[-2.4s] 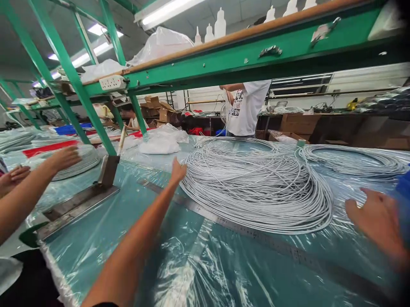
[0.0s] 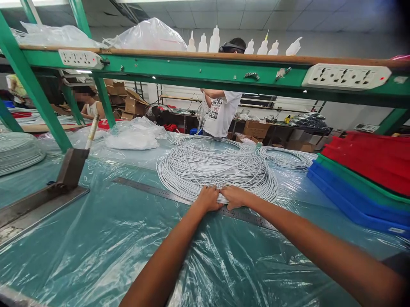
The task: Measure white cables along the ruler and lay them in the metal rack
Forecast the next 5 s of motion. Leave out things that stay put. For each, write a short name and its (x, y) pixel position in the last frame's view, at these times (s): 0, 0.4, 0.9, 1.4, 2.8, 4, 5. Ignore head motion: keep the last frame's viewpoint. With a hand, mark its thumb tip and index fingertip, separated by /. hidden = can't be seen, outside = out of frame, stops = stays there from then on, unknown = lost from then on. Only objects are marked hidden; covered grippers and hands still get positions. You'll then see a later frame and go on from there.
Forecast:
bundle of white cables: (221, 196) (222, 193) (226, 195) (240, 186) outside hidden (223, 147)
left hand: (221, 205)/(217, 194) (217, 199)/(218, 190) (215, 197)/(217, 192) (214, 195)/(215, 187) outside/(243, 278) unknown
right hand: (229, 207)/(222, 198) (230, 201)/(221, 191) (239, 202)/(233, 190) (270, 189)/(260, 180) outside unknown

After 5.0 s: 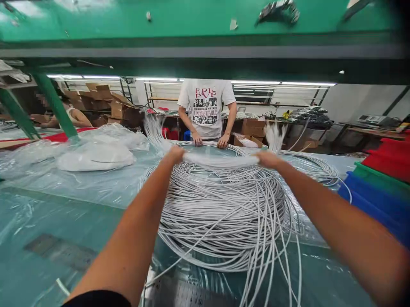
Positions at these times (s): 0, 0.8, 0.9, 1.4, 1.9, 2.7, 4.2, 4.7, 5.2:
bundle of white cables: (221, 160) (216, 175) (216, 175) (216, 175) (216, 175) (216, 175) hidden hidden hidden
loose white cable strands: (259, 252) (223, 306) outside (198, 298) (172, 243) (179, 263) hidden hidden hidden
left hand: (188, 151)/(185, 148) outside/(216, 244) outside/(204, 303) outside/(167, 277) (150, 225)/(154, 218) (142, 215)/(138, 220) unknown

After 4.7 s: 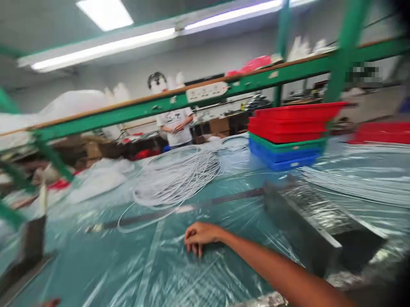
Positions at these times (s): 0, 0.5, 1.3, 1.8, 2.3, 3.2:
single white cable: hidden (194, 233) (214, 233) (161, 246) (148, 254) (149, 254)
right hand: (183, 242)/(188, 242) (187, 230)/(187, 233) (191, 236)/(186, 236) (193, 236)/(187, 236) (193, 238)/(186, 240) (192, 240)/(185, 243)

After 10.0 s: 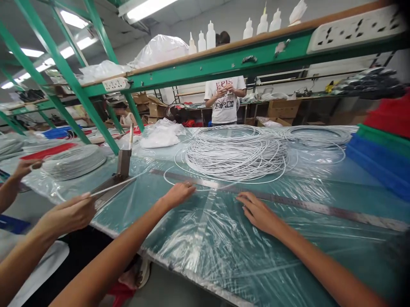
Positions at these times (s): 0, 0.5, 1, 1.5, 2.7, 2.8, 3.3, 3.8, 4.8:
single white cable: hidden hidden hidden hidden (201, 217) (212, 212) (221, 216) (225, 219) (197, 213)
left hand: (192, 190)/(189, 191) (149, 156)/(146, 160) (170, 154)/(169, 149) (187, 167)/(187, 165) outside outside outside outside outside
right hand: (245, 206)/(234, 198) (224, 186)/(218, 178) stops

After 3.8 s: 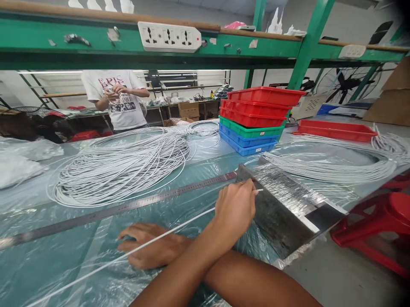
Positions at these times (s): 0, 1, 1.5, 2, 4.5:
single white cable: (135, 250) (80, 278) (85, 276) (89, 274) (141, 198)
left hand: (251, 193)/(252, 193) (256, 207)/(253, 195) unknown
right hand: (130, 254)/(123, 249) (131, 253)/(118, 256) (130, 253)/(114, 259) (118, 253)/(111, 260) (179, 163)/(179, 160)

